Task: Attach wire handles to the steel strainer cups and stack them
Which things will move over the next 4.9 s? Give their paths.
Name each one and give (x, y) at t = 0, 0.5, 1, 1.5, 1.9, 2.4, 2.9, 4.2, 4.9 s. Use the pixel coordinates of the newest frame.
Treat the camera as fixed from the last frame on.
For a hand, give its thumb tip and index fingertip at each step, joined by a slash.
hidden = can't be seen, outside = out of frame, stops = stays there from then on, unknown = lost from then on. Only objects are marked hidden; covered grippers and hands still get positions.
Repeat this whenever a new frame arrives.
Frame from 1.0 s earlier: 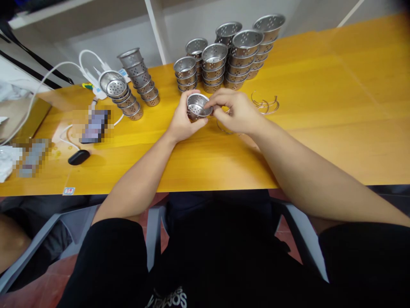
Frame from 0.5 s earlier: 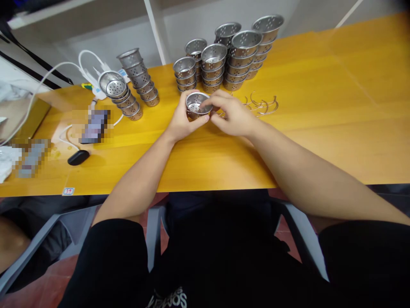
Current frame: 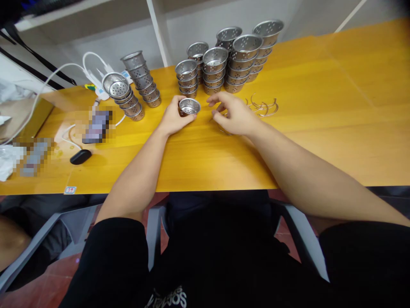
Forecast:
perforated steel strainer cup: (186, 70) (186, 70) (186, 70) (183, 70) (182, 68) (194, 87) (208, 110) (206, 107) (206, 104)
curved wire handle: hidden hidden hidden hidden hidden hidden hidden (236, 97) (228, 92)
left hand: (196, 119)/(186, 100) (197, 120)/(186, 99) (195, 81)/(179, 69) (191, 78)/(181, 67) (188, 78)/(177, 67) unknown
right hand: (208, 116)/(204, 105) (206, 117)/(203, 108) (203, 125)/(193, 116) (203, 123)/(196, 118) (203, 122)/(196, 119) (223, 100)/(220, 96) unknown

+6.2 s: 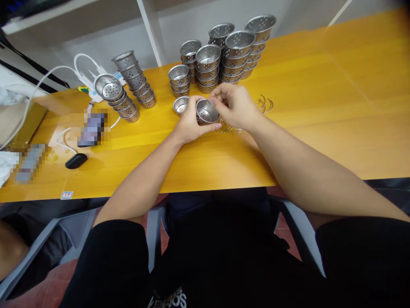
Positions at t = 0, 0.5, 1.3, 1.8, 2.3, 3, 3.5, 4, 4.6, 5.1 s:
perforated steel strainer cup: (207, 112) (206, 111) (203, 111) (202, 111) (201, 106) (201, 106) (201, 105) (192, 102) (182, 100) (185, 98)
curved wire handle: (209, 104) (208, 104) (205, 108) (203, 111) (203, 106) (201, 109) (202, 108) hidden hidden hidden
left hand: (220, 126)/(206, 100) (218, 128)/(205, 101) (213, 123)/(203, 103) (212, 122)/(204, 103) (210, 114)/(199, 96) (211, 114)/(199, 95) (213, 115)/(201, 92) unknown
right hand: (201, 100)/(205, 102) (200, 101)/(208, 101) (208, 109)/(213, 107) (204, 116)/(212, 111) (203, 104)/(207, 98) (203, 117)/(202, 113) (203, 116)/(200, 107) (208, 93)/(211, 88) (207, 95)/(208, 92) (207, 97)/(207, 93)

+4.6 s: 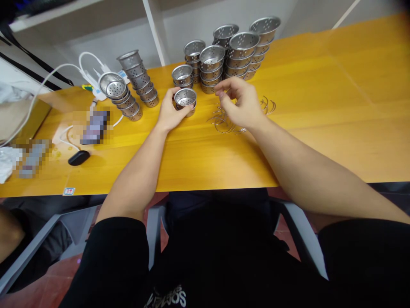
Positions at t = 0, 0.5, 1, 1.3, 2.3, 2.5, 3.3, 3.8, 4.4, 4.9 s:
perforated steel strainer cup: (183, 74) (183, 74) (183, 74) (183, 74) (178, 71) (179, 71) (177, 71) (175, 71) (207, 85) (205, 108)
left hand: (194, 108)/(181, 90) (195, 110)/(183, 88) (197, 112)/(181, 88) (190, 92)/(184, 82) (184, 89)/(181, 86) (183, 86)/(176, 77) (184, 77)/(171, 69) (184, 80)/(170, 67) (217, 96)/(206, 73) (214, 121)/(206, 101)
right hand: (210, 95)/(211, 92) (209, 97)/(210, 93) (209, 97)/(210, 93) (209, 98)/(210, 95) (210, 99)/(210, 97) (208, 99)/(209, 99) (206, 100)/(208, 101) (207, 101)/(207, 102) (215, 107)/(223, 105) (226, 114)/(223, 114)

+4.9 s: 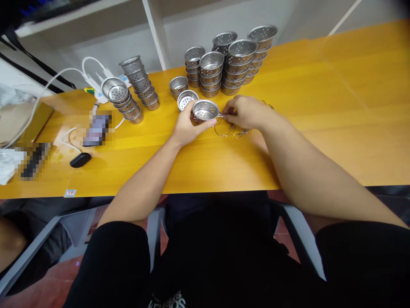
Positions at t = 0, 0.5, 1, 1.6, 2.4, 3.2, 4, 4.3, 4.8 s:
perforated steel strainer cup: (205, 112) (211, 121) (211, 117) (206, 118) (204, 113) (202, 110) (203, 111) (204, 112) (205, 113)
curved wire handle: hidden hidden hidden hidden (221, 107) (218, 91) (221, 95) (213, 103) (211, 105)
left hand: (215, 124)/(207, 104) (217, 135)/(213, 110) (219, 133)/(210, 106) (218, 136)/(210, 108) (217, 127)/(207, 100) (211, 124)/(201, 96) (213, 124)/(202, 99) (215, 126)/(203, 100) (220, 124)/(206, 99)
right hand: (226, 117)/(223, 117) (221, 115)/(220, 116) (219, 111)/(218, 112) (219, 114)/(218, 115) (217, 111)/(214, 112) (213, 99)/(218, 97) (210, 96)/(218, 96) (204, 105)/(213, 105) (202, 108)/(210, 109)

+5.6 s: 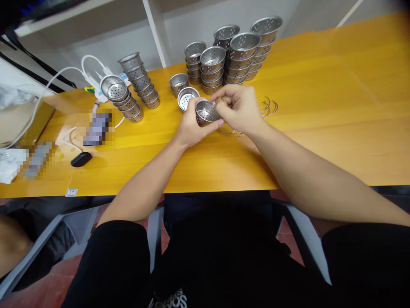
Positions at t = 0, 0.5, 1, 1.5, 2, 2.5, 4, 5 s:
perforated steel strainer cup: (187, 98) (187, 98) (187, 98) (187, 98) (187, 98) (187, 98) (197, 110) (200, 116)
perforated steel strainer cup: (207, 112) (202, 112) (204, 112) (200, 107) (200, 106) (209, 98) (211, 94) (205, 103)
curved wire handle: (209, 106) (206, 111) (204, 114) (202, 109) (200, 109) hidden hidden hidden
left hand: (221, 126)/(207, 101) (213, 122)/(206, 104) (217, 121)/(206, 105) (211, 117)/(200, 97) (211, 118)/(197, 91) (210, 122)/(195, 79) (205, 119)/(194, 91) (210, 120)/(198, 89)
right hand: (201, 106)/(209, 105) (208, 118)/(213, 109) (206, 122)/(215, 114) (206, 113)/(207, 106) (205, 113)/(197, 111) (202, 122)/(204, 86) (203, 114)/(207, 80) (198, 124)/(199, 88)

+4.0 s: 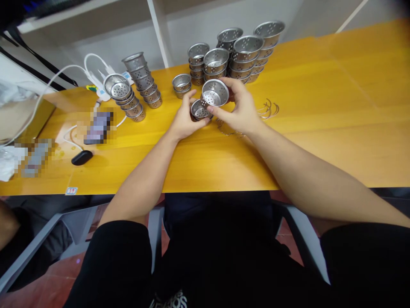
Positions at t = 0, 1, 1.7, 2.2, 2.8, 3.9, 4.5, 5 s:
perforated steel strainer cup: (215, 94) (207, 103) (202, 100) stops
perforated steel strainer cup: (182, 83) (182, 83) (182, 83) (182, 83) (182, 84) (172, 78) (205, 112) (203, 111)
left hand: (206, 120)/(196, 92) (212, 120)/(200, 89) (186, 105)/(179, 90) (183, 95)/(182, 87) (185, 95)/(176, 94) (183, 89)/(153, 60) (212, 127)/(203, 99) (210, 127)/(201, 99)
right hand: (206, 114)/(210, 81) (200, 124)/(202, 88) (205, 117)/(209, 81) (214, 108)/(213, 89) (206, 110)/(209, 97) (208, 122)/(201, 115) (222, 118)/(227, 117) (222, 111)/(220, 112)

